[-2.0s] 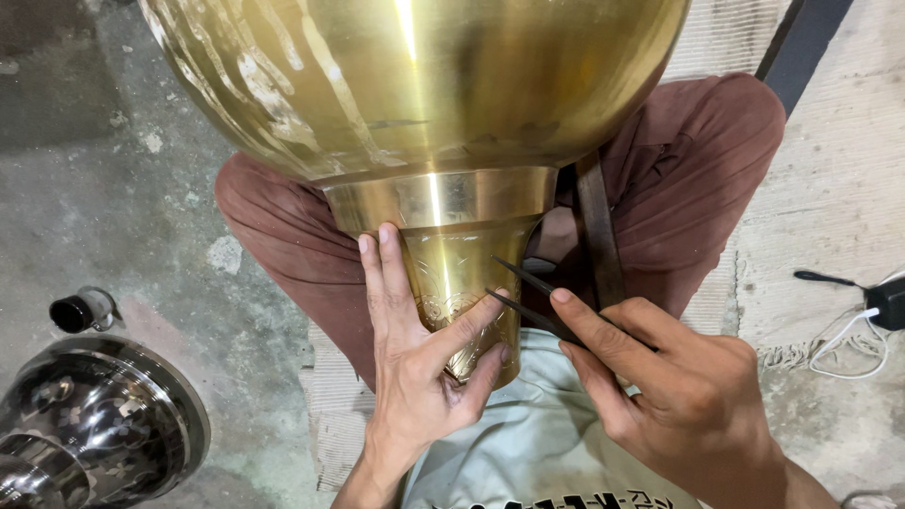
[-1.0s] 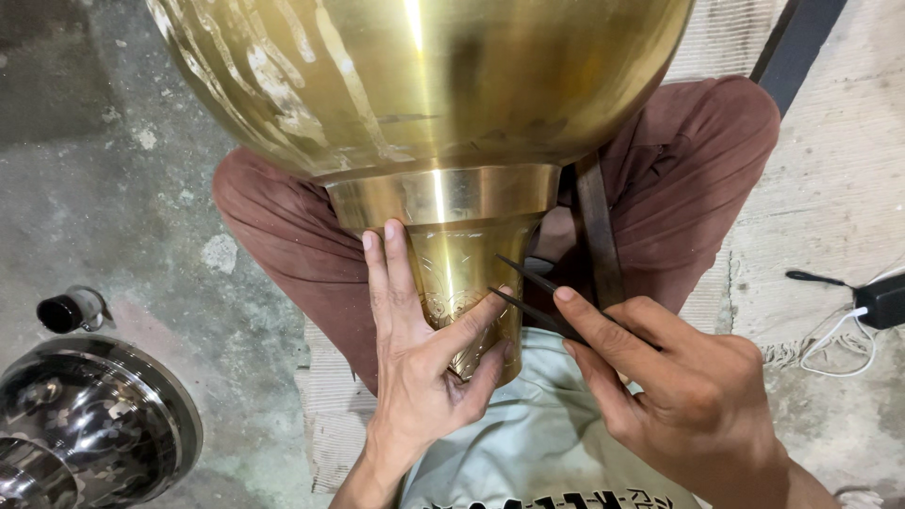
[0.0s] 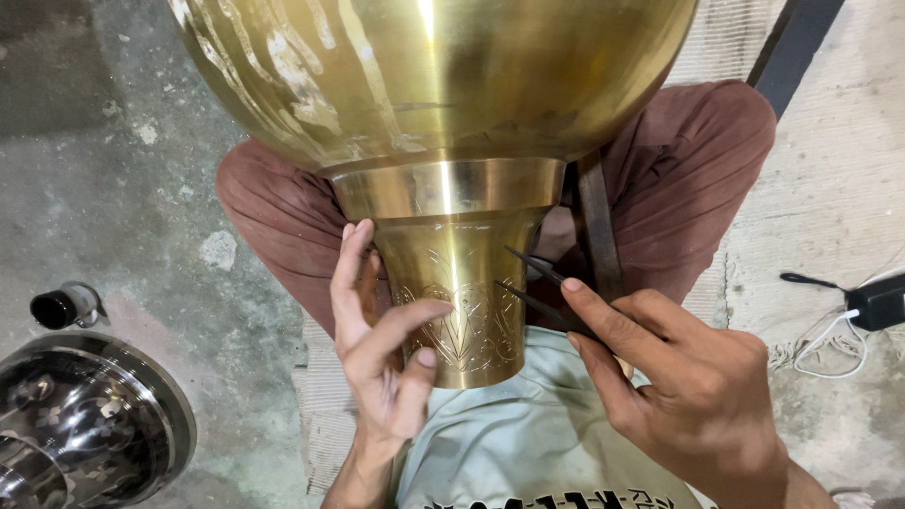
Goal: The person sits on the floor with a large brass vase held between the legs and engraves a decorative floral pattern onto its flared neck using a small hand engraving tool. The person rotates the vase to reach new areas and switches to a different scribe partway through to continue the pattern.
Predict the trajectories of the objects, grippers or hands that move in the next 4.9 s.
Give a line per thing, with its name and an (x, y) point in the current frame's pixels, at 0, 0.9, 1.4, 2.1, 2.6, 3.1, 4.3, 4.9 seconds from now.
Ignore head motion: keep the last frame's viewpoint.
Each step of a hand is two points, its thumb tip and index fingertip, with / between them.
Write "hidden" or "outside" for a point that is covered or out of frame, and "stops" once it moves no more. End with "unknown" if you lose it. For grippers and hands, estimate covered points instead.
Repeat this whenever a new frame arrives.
black two-pronged metal divider scribe: (573, 307) (575, 308) (569, 309) (565, 312) (565, 313) (598, 314) (575, 304) (576, 305)
left hand: (432, 349)/(447, 310) (514, 357)/(512, 287) (502, 348)/(505, 291) (501, 352)/(504, 294) (502, 353)/(502, 296) (504, 355)/(503, 294) (512, 360)/(507, 293) (513, 356)/(511, 292)
right hand: (580, 336)/(571, 280) (583, 342)/(574, 282) (579, 346)/(568, 284) (577, 351)/(564, 291) (576, 352)/(563, 291) (580, 337)/(597, 284) (583, 336)/(580, 278) (583, 340)/(581, 280)

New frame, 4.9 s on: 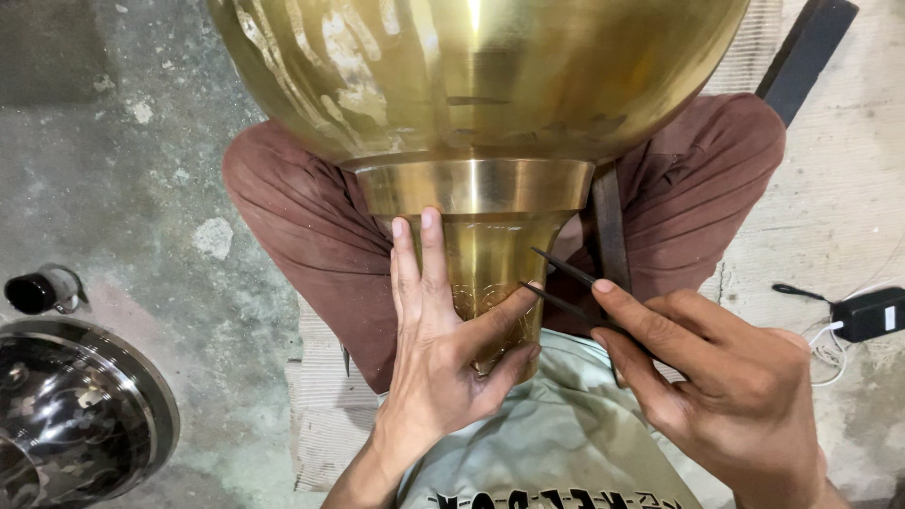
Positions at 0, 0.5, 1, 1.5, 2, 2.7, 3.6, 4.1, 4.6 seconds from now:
large brass vase: (477, 96) (476, 93) (474, 84) (474, 79) (471, 72) (466, 71) (465, 72) stops
black two-pronged metal divider scribe: (597, 305) (596, 305) (562, 288) (555, 265) (555, 288) (602, 265) (609, 288) (600, 297) (578, 308)
left hand: (527, 355)/(530, 291) (527, 343)/(522, 288) (523, 341)/(516, 287) (533, 336)/(526, 263) (527, 332)/(524, 268) (533, 332)/(532, 273) (531, 333)/(530, 280) (517, 335)/(524, 280) (509, 343)/(512, 283)
right hand: (601, 340)/(605, 281) (599, 335)/(597, 280) (595, 313)/(534, 276) (584, 362)/(522, 249) (593, 310)/(518, 268) (594, 307)/(571, 230) (571, 317)/(571, 244) (560, 321)/(567, 254) (545, 331)/(554, 267)

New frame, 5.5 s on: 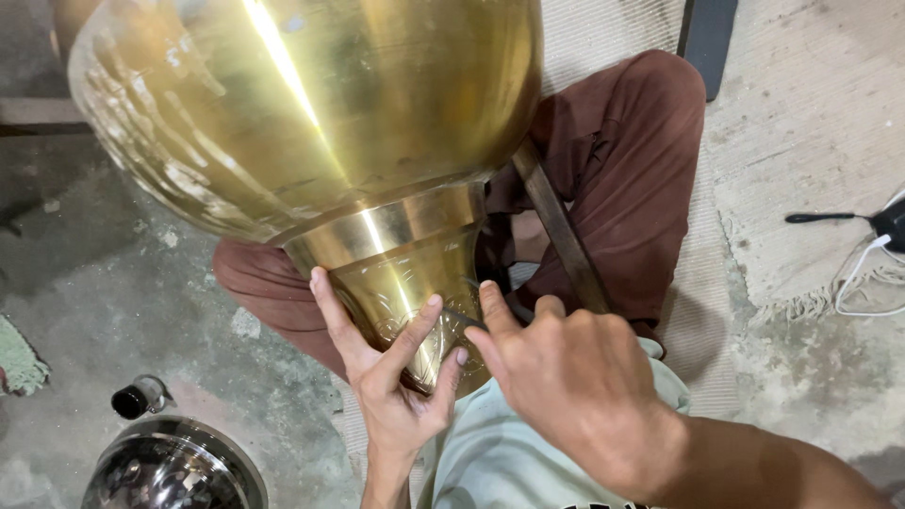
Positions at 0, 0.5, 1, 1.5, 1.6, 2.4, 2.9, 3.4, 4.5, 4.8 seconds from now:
large brass vase: (339, 144) (351, 136) (353, 129) (370, 109) (365, 101) (355, 127) (363, 135) stops
black two-pronged metal divider scribe: (498, 314) (598, 88) outside outside outside (541, 288) (536, 291) (534, 291) stops
left hand: (462, 358)/(435, 305) (151, 203)/(115, 143) outside (139, 90)/(172, 62) (160, 108)/(188, 80) (481, 353)/(472, 307) (480, 348)/(473, 300) stops
right hand: (471, 342)/(482, 283) (567, 60)/(553, 90) outside outside outside (542, 320)/(536, 258) (541, 320)/(530, 261) (540, 321)/(529, 264) stops

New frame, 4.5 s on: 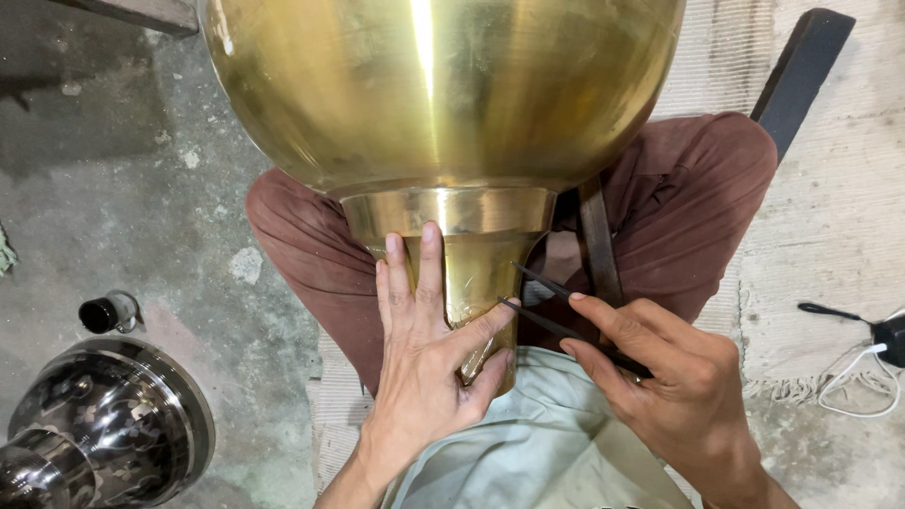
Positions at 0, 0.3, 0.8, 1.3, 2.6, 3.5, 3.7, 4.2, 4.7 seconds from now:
black two-pronged metal divider scribe: (574, 320) (573, 322) (572, 327) (565, 327) (537, 311) (548, 283) (547, 292) (487, 301) (569, 293)
right hand: (572, 349)/(581, 292) (570, 350)/(579, 296) (567, 354)/(577, 302) (561, 360)/(573, 305) (569, 343)/(531, 312) (584, 302)/(516, 269) (575, 313)/(528, 282) (511, 313)/(508, 284) (561, 328)/(538, 265)

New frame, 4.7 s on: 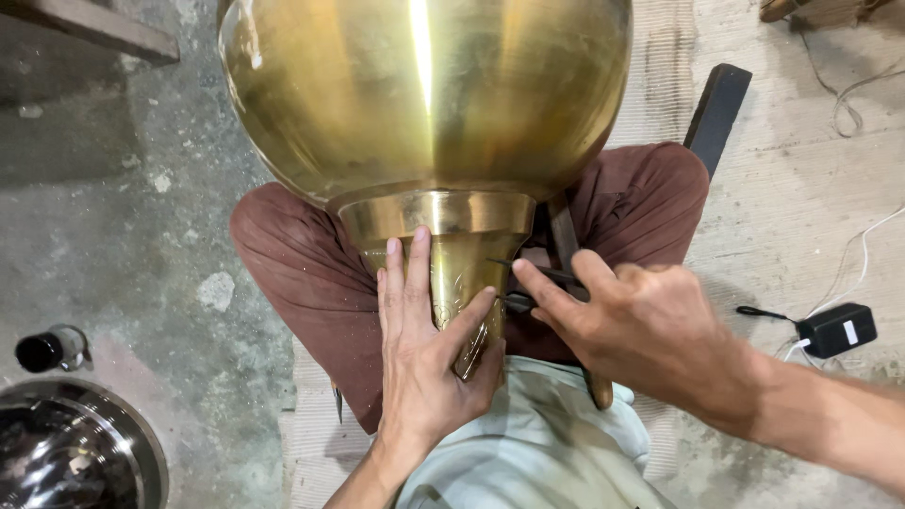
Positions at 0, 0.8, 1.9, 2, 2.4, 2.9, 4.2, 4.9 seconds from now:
large brass vase: (430, 127) (423, 133) (425, 128) (424, 126) (431, 124) (439, 125) (427, 126) (441, 111)
black two-pronged metal divider scribe: (552, 287) (562, 306) (558, 322) (550, 321) (648, 253) (637, 262) (644, 268) (644, 268)
left hand: (495, 345)/(492, 293) (480, 351)/(484, 300) (480, 349)/(484, 301) (480, 349)/(481, 299) (415, 309)/(391, 265) (323, 252)/(291, 223) (402, 279)/(341, 215) (419, 290)/(353, 229)
right hand: (547, 320)/(523, 264) (521, 339)/(517, 275) (515, 335)/(523, 296) (521, 336)/(523, 292) (624, 257)/(659, 221) (646, 265)/(658, 247) (506, 306)/(455, 284) (550, 327)/(507, 323)

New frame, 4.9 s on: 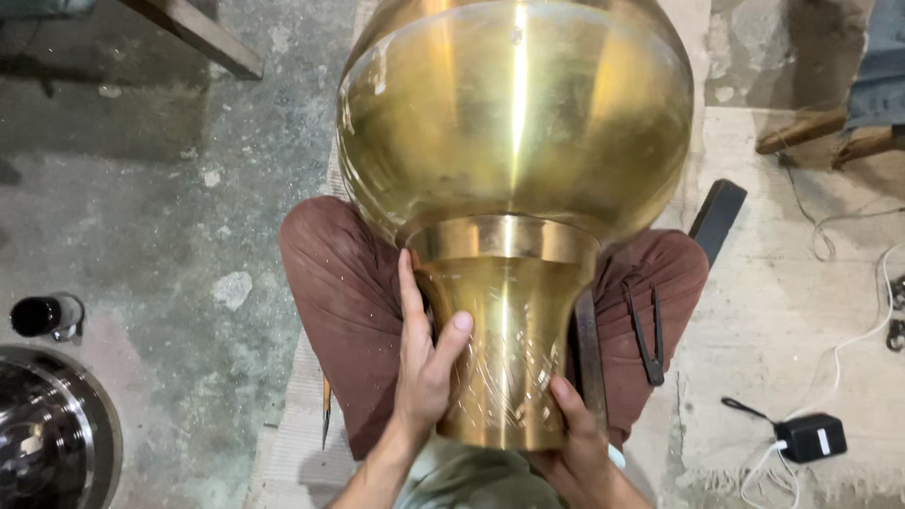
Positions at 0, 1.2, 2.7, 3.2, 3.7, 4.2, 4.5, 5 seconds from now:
left hand: (463, 318)/(404, 254) (459, 318)/(422, 262) (488, 315)/(513, 286) (468, 310)/(489, 283) (435, 304)/(446, 280) (409, 287)/(422, 260) (471, 324)/(487, 295) (389, 269)/(376, 228)
right hand: (557, 382)/(514, 373) (595, 392)/(544, 362) (571, 406)/(551, 292) (565, 405)/(551, 287) (600, 383)/(576, 289) (593, 408)/(569, 317) (575, 393)/(541, 295) (668, 329)/(648, 277)

